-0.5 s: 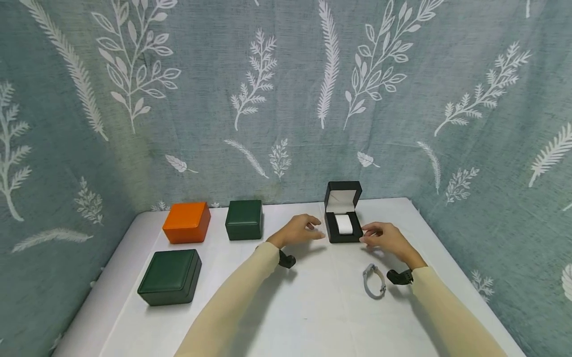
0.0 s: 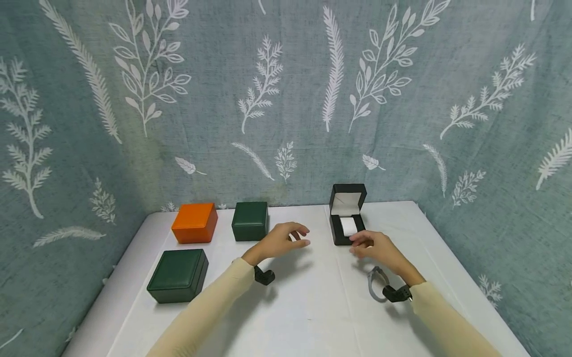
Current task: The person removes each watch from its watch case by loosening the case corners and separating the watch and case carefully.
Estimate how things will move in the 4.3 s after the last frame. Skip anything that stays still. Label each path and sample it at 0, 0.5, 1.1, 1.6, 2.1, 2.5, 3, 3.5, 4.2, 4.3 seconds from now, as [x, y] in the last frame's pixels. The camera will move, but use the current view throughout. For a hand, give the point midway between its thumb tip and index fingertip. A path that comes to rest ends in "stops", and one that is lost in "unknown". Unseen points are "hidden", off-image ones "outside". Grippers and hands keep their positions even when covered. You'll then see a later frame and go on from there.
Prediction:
left hand: [302, 237] [272, 248] [224, 242] [179, 244] [156, 249] [154, 259] [153, 269] stops
right hand: [342, 244] [317, 255] [290, 264] [265, 269] [241, 276] [222, 285] [206, 286] [193, 290] [194, 286] [195, 284]

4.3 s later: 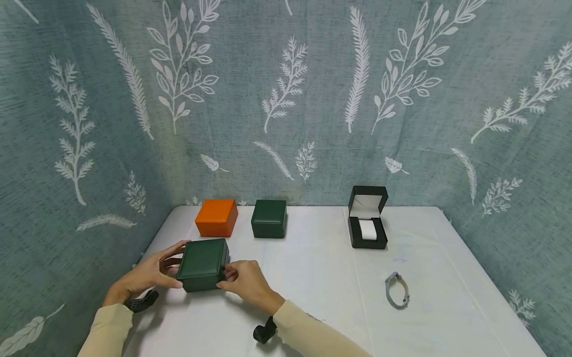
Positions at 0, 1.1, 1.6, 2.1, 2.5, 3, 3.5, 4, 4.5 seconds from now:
large green watch case: [203, 265] [249, 268] [273, 271] [292, 281] [300, 282] [304, 285] stops
left hand: [179, 259] [228, 259] [252, 260] [271, 268] [279, 271] [282, 276] [281, 277] [283, 280] [284, 281]
right hand: [215, 276] [262, 276] [286, 280] [305, 292] [313, 297] [317, 301] [320, 287] [312, 280] [311, 281]

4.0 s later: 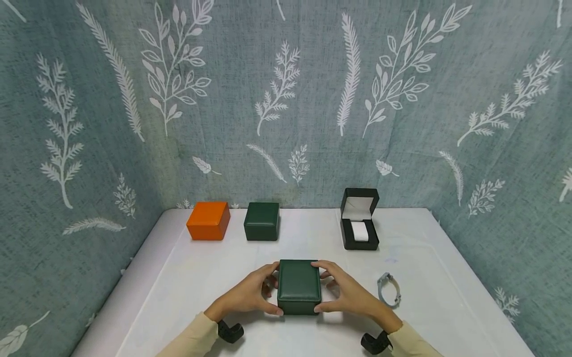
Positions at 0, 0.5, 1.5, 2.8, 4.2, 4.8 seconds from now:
right hand: [306, 282] [305, 282] [306, 273] [308, 250] [314, 263] [309, 282]

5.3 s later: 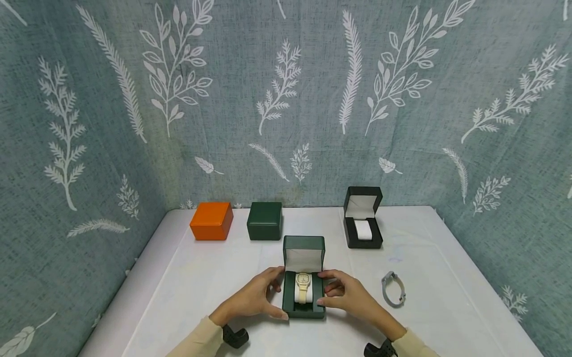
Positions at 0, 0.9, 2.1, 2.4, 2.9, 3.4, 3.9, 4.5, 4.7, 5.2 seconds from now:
left hand: [281, 288] [282, 284] [292, 286] stops

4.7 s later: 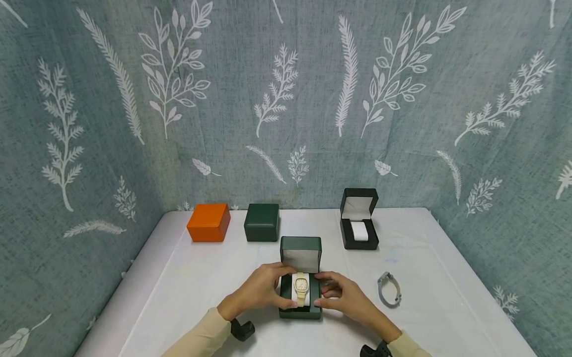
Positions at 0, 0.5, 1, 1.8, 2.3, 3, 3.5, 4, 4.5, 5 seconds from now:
gold wristwatch: [301, 287] [301, 284] [303, 283] [308, 280] [309, 280] [309, 282] [314, 282] [321, 280] [334, 278] [343, 278]
right hand: [308, 287] [309, 287] [305, 283] [299, 281] [297, 281] [296, 282] [301, 281] [308, 280] [322, 278] [331, 278]

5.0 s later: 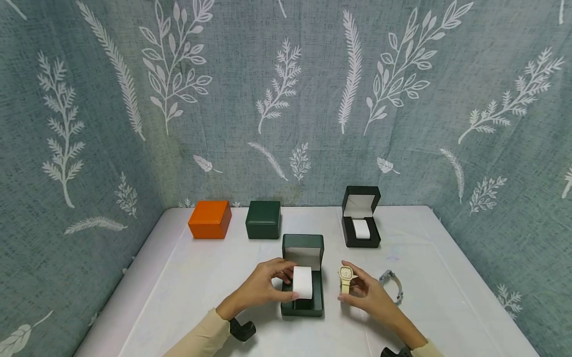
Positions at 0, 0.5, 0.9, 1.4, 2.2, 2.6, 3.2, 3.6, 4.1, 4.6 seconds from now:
right hand: [333, 277] [339, 276] [341, 275] [341, 274] [342, 278] [344, 275] [328, 276] [317, 282] [309, 284] [308, 284]

